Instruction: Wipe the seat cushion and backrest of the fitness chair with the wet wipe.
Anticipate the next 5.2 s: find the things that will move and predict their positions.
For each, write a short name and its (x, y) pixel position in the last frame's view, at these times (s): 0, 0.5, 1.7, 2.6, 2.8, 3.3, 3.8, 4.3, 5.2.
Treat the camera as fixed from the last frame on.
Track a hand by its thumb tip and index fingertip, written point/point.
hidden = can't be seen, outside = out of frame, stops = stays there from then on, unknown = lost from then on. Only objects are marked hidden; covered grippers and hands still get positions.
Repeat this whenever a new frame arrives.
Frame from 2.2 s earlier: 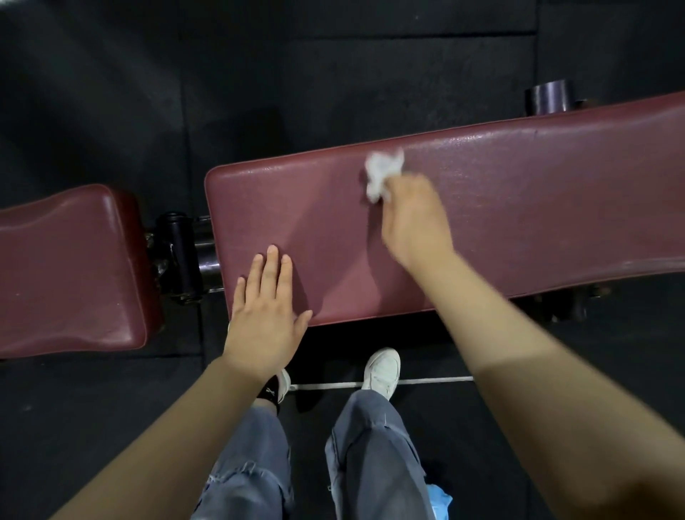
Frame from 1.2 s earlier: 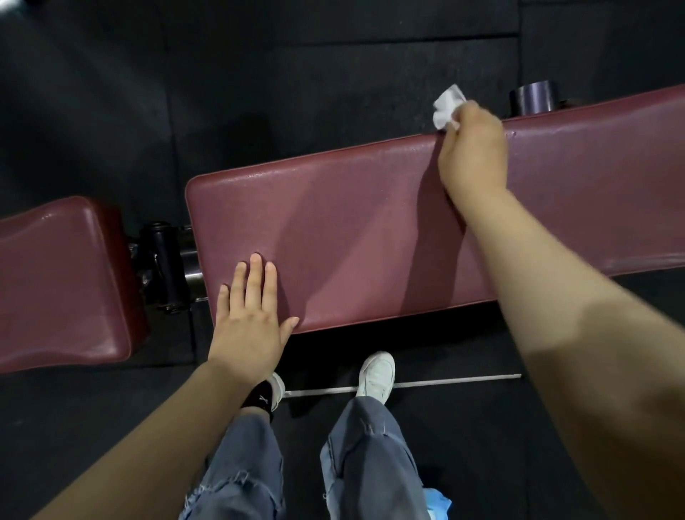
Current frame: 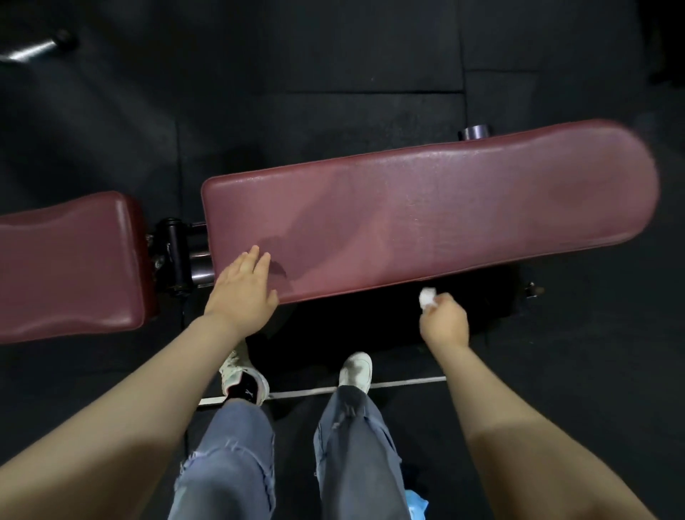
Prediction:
white wet wipe: (428, 298) (427, 257) hidden outside outside outside (76, 180) outside outside
left hand: (275, 288)/(263, 250) (286, 372)/(272, 301) unknown
right hand: (434, 303)/(435, 298) (468, 258)/(456, 259) unknown

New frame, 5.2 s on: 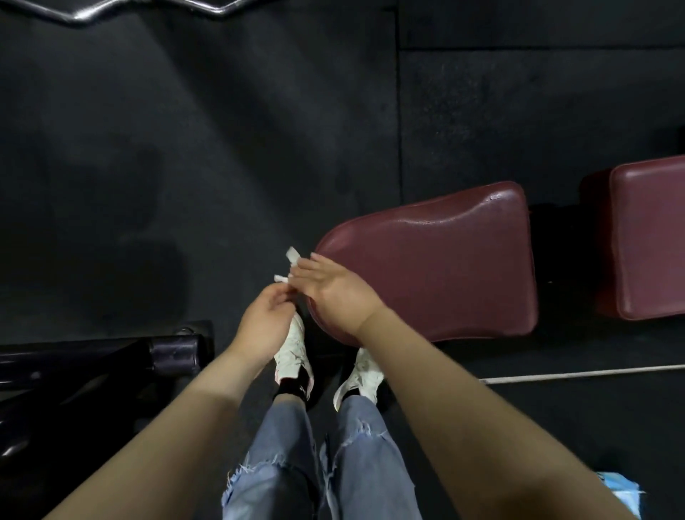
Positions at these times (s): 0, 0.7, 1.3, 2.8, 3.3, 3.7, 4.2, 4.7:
white wet wipe: (291, 264) (368, 234) (321, 278) (317, 290) (476, 252) (339, 296) (368, 274) (529, 262)
left hand: (291, 310)/(297, 290) (300, 326)/(308, 285) (309, 328)/(316, 286) (296, 336)/(309, 290) (294, 332)/(306, 286) (293, 332)/(310, 290) (297, 331)/(307, 289) (301, 328)/(308, 286)
right hand: (310, 294)/(294, 290) (384, 275)/(359, 246) (329, 302)/(316, 285) (330, 307)/(326, 298) (483, 255)/(483, 251) (352, 313)/(350, 309) (373, 289)/(366, 274) (535, 265)/(533, 266)

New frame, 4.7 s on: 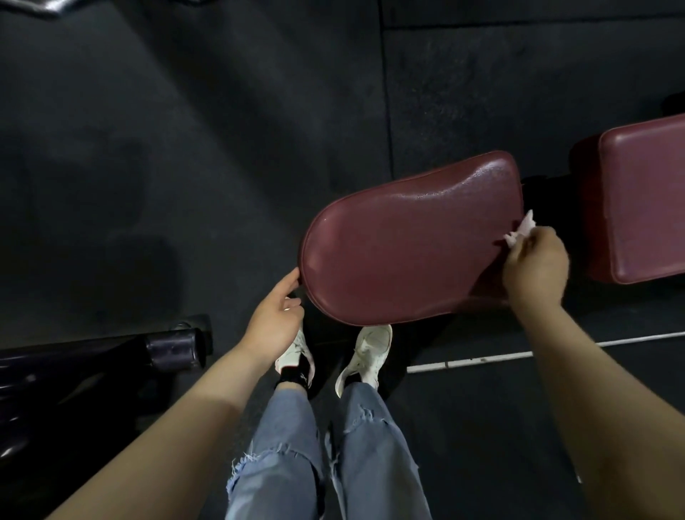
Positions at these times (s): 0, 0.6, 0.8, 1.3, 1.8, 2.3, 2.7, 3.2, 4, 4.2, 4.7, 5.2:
white wet wipe: (522, 229) (447, 254) (501, 251) (433, 274) (328, 308) (538, 278) (353, 302) (520, 295) (331, 304) (294, 276) (339, 288) (335, 262)
left hand: (298, 308)/(303, 266) (306, 312)/(306, 261) (311, 312)/(304, 260) (304, 313)/(299, 257) (310, 318)/(305, 260) (312, 317)/(306, 258) (321, 314)/(306, 258) (320, 316)/(306, 259) (285, 306)/(293, 262) (286, 301)/(283, 257) (296, 307)/(296, 260) (311, 307)/(311, 258)
right hand: (529, 232)/(527, 234) (455, 262)/(449, 258) (503, 261)/(501, 259) (446, 283)/(442, 286) (335, 332)/(325, 323) (538, 289)/(536, 290) (368, 320)/(357, 315) (523, 303)/(519, 306) (352, 316)/(341, 310) (308, 280)/(295, 275) (353, 286)/(352, 289) (356, 262)/(343, 256)

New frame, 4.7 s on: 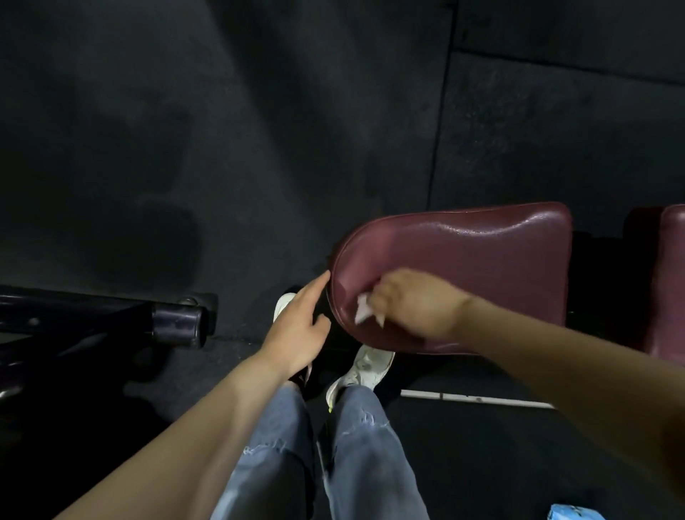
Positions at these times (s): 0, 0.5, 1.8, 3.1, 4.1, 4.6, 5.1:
white wet wipe: (366, 309) (367, 282) (453, 272) (443, 207) (517, 340) (538, 344) (558, 203)
left hand: (318, 317)/(328, 270) (333, 321)/(343, 272) (376, 320)/(389, 270) (392, 292)/(411, 240) (421, 319)/(449, 233) stops
right hand: (382, 310)/(378, 312) (389, 287)/(376, 277) (460, 283)/(462, 281) (453, 219)/(456, 214) (523, 344)/(516, 338) (544, 352)/(541, 347) (564, 212)/(566, 215)

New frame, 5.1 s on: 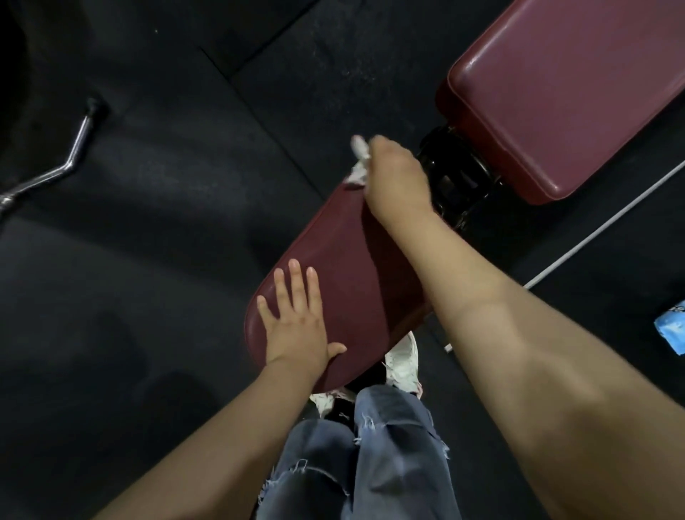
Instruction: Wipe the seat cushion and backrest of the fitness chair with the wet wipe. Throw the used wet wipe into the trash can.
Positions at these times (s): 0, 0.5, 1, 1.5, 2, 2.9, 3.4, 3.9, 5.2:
white wet wipe: (360, 161) (462, 273) (633, 347) outside outside outside outside outside outside
left hand: (349, 341)/(302, 268) (341, 343)/(306, 267) (374, 390)/(363, 303) outside unknown
right hand: (370, 164)/(375, 162) (467, 280)/(467, 276) (656, 343)/(654, 344) outside unknown

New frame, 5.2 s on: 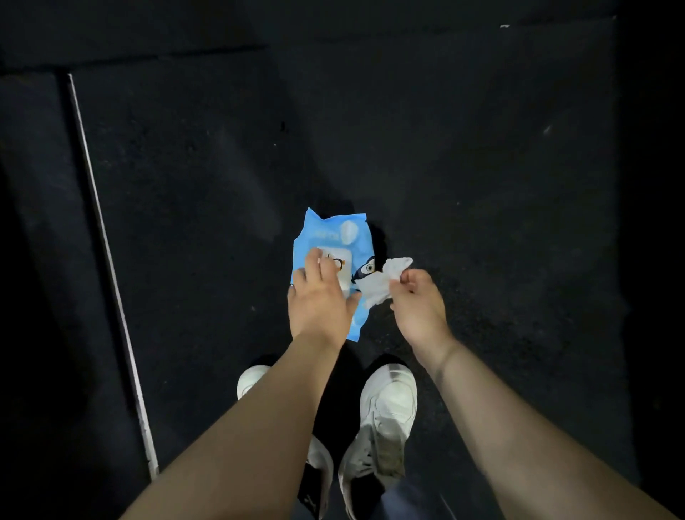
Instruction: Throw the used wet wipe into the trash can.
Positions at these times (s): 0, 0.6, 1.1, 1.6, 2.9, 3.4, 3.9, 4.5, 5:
white wet wipe: (381, 282) (539, 252) hidden hidden hidden hidden hidden hidden hidden
blue wet wipe pack: (334, 268) (253, 273) hidden hidden hidden hidden hidden hidden hidden
left hand: (354, 289)/(325, 262) (247, 301)/(219, 234) unknown
right hand: (394, 280)/(392, 280) (589, 235)/(575, 238) unknown

